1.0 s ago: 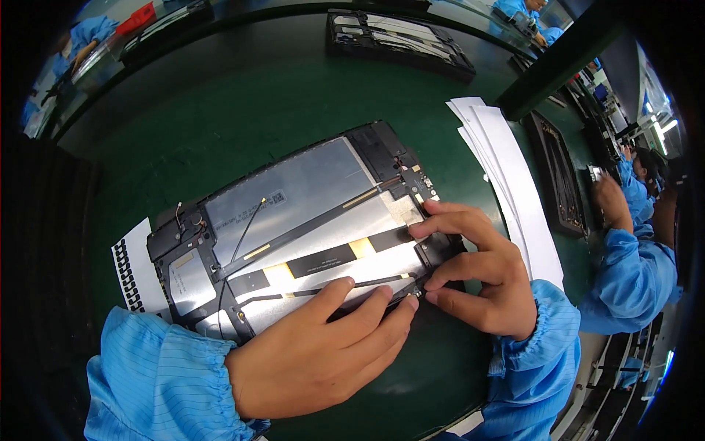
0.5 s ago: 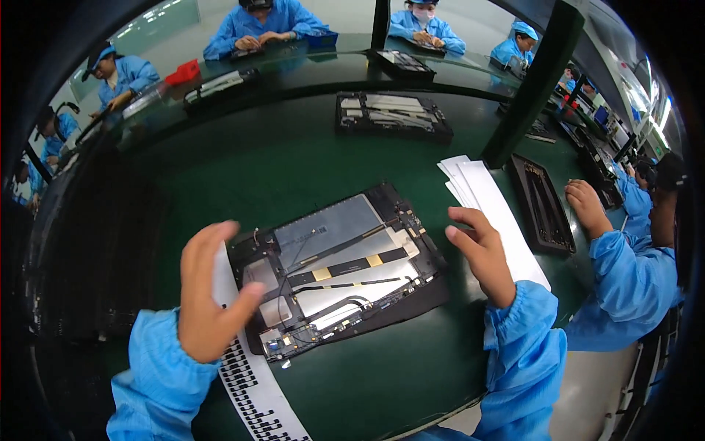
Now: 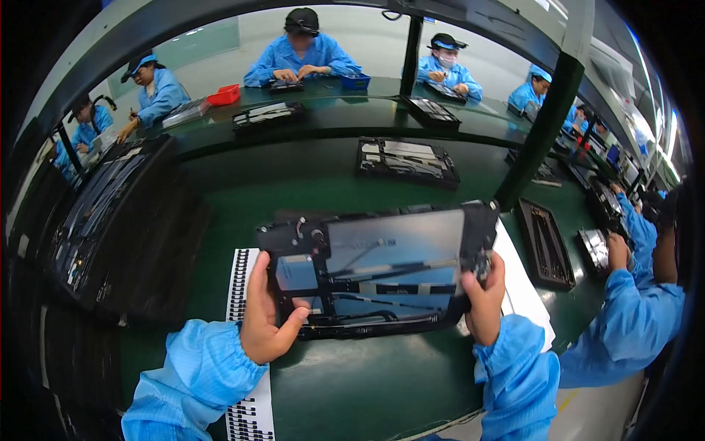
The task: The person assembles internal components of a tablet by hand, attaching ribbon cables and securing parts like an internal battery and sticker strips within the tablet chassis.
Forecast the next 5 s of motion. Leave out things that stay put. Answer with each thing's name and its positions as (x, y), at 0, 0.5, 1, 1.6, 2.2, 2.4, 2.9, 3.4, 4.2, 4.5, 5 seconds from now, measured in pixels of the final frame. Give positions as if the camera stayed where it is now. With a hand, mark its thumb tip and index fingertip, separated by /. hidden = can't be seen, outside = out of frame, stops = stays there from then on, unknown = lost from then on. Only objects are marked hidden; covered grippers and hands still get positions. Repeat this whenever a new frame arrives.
open tablet chassis on black foam pad: (374, 270) (391, 267) (89, 190) (100, 203) (103, 209) (101, 207) (91, 216) stops
open tablet chassis on black foam pad: (405, 162) (405, 162) (405, 162) (405, 162) (405, 162) (405, 162) (405, 162) (405, 162) (319, 147) (412, 255) (395, 301)
white sheet of small black stickers: (247, 347) (247, 347) (247, 347) (247, 347) (247, 347) (247, 347) (247, 347) (253, 336) (264, 352) (283, 356) (322, 374)
left hand: (302, 314)/(261, 249) (323, 309)/(272, 248) (91, 298)/(55, 257) (84, 263)/(61, 264) (63, 269)/(58, 266) (60, 267)/(59, 260) (84, 274)/(78, 269) (272, 394)/(257, 342) (287, 178)/(244, 148) (289, 385)/(292, 346) (305, 357)/(297, 326)
right hand: (461, 273)/(479, 247) (452, 286)/(470, 262) (181, 65)/(187, 72) (192, 88)/(186, 101) (175, 107)/(183, 117) (169, 117)/(181, 116) (115, 200)/(152, 151) (334, 212)/(340, 203) (399, 136)/(395, 141) (494, 247)/(482, 242) (393, 320)/(391, 311)

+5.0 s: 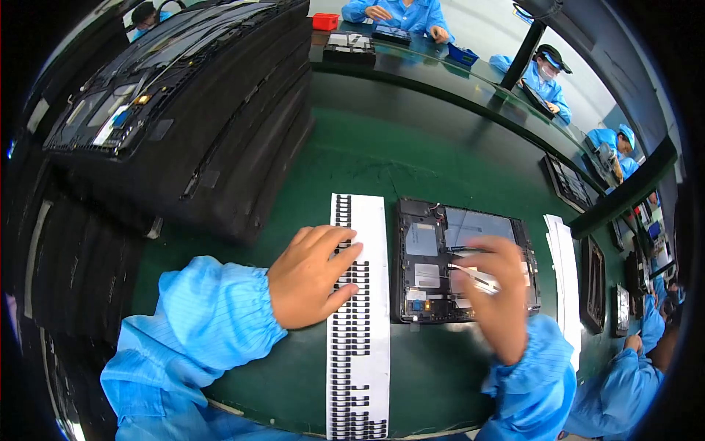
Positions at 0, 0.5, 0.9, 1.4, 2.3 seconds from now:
white sheet of small black stickers: (359, 314) (366, 317) (363, 289) stops
left hand: (351, 288)/(359, 248) (354, 291)/(365, 248) (352, 288)/(373, 250) (428, 340)/(447, 327) (434, 341)/(448, 338)
right hand: (462, 279)/(466, 268) (379, 264)/(384, 254) (498, 295)/(501, 292) (485, 333)/(494, 329) (478, 337)/(486, 321)

